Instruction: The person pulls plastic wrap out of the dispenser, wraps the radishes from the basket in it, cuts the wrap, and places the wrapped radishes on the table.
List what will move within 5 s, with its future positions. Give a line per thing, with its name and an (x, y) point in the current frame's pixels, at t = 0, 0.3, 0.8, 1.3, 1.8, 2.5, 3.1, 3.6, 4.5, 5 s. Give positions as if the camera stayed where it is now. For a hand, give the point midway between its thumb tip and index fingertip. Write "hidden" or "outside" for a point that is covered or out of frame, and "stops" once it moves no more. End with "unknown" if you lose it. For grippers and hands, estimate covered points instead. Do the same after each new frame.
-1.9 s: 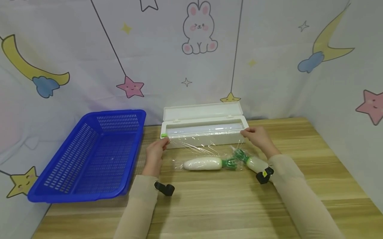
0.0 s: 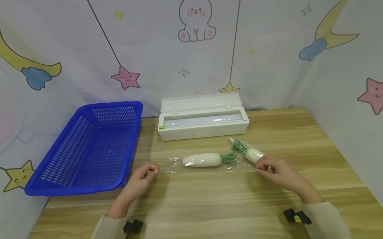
white radish with green leaves: (207, 160) (207, 160) (207, 160) (207, 160) (207, 161) (206, 158) (207, 156) (206, 157) (200, 169) (200, 169)
clear plastic wrap sheet: (207, 164) (207, 170) (207, 171) (207, 171) (208, 169) (207, 164) (207, 160) (206, 160) (201, 170) (201, 170)
left hand: (155, 172) (158, 180) (160, 183) (155, 175) (189, 166) (186, 162) (183, 159) (181, 159) (173, 171) (169, 175)
right hand: (251, 171) (251, 177) (249, 180) (253, 177) (224, 167) (219, 160) (222, 156) (224, 156) (223, 166) (226, 165)

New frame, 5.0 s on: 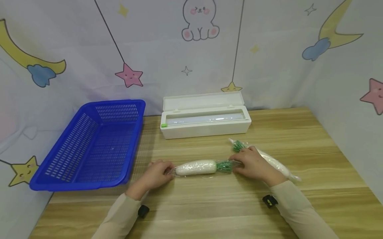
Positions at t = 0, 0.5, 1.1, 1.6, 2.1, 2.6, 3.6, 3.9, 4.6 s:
white radish with green leaves: (202, 167) (202, 166) (204, 169) (207, 170) (207, 168) (210, 174) (220, 184) stops
clear plastic wrap sheet: (203, 169) (203, 166) (206, 168) (207, 170) (209, 167) (211, 174) (221, 183) stops
left hand: (171, 173) (170, 174) (171, 181) (172, 182) (174, 181) (180, 194) (197, 213) (196, 210) (200, 211)
right hand: (228, 164) (231, 159) (234, 154) (236, 151) (237, 149) (235, 146) (234, 144) (232, 145) (226, 144)

